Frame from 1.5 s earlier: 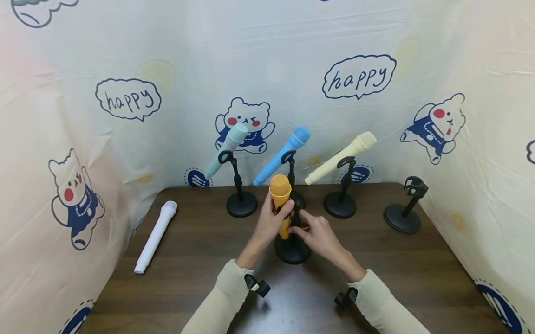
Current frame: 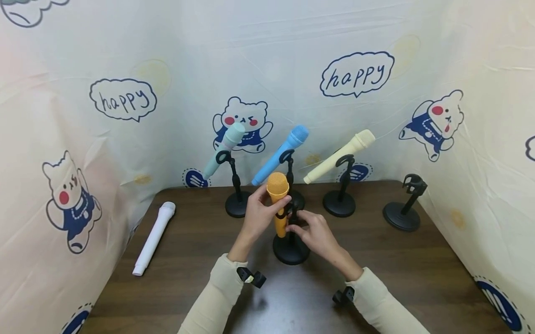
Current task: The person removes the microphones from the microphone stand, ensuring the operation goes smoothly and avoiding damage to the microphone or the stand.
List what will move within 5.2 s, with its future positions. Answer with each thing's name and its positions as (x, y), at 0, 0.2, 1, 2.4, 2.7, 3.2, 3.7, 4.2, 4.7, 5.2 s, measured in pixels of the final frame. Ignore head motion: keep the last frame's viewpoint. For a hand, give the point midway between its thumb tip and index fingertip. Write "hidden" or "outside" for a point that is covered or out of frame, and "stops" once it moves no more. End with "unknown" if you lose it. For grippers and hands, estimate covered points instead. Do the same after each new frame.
orange microphone: (280, 204) (280, 203) (279, 199) (277, 181) (276, 178) (274, 173) (270, 169) (265, 164) (248, 153) (230, 159)
left hand: (278, 190) (277, 189) (277, 184) (275, 166) (274, 162) (272, 157) (267, 152) (262, 147) (243, 132) (226, 138)

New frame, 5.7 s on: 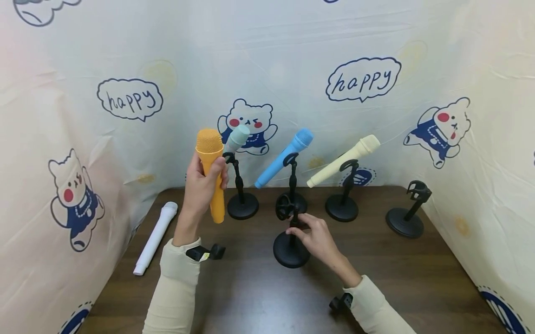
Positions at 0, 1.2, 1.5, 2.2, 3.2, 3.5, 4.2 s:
orange microphone: (213, 175) (176, 207) (174, 214) (171, 229) (172, 240) stops
left hand: (214, 155) (178, 183) (172, 191) (169, 210) (171, 229) stops

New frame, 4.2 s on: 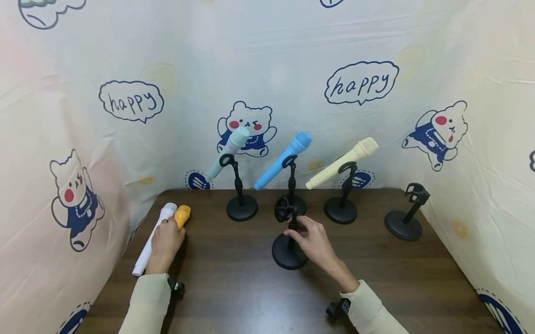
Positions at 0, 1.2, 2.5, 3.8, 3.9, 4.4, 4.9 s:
left hand: (169, 228) (246, 204) (278, 209) stops

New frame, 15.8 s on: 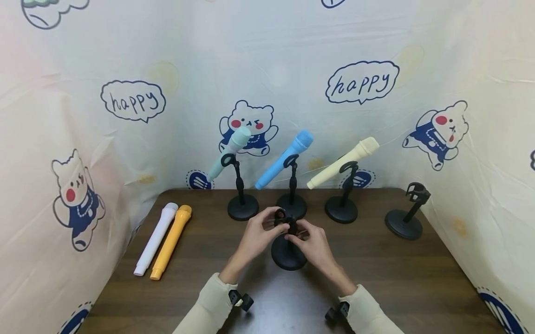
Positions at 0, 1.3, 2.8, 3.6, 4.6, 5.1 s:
black microphone stand: (291, 242) (316, 241) (376, 235) (406, 242) (431, 248) (432, 249)
left hand: (278, 219) (278, 214) (303, 202) (328, 195) (336, 189) (339, 186)
right hand: (280, 232) (309, 229) (374, 224) (408, 229) (435, 237) (436, 237)

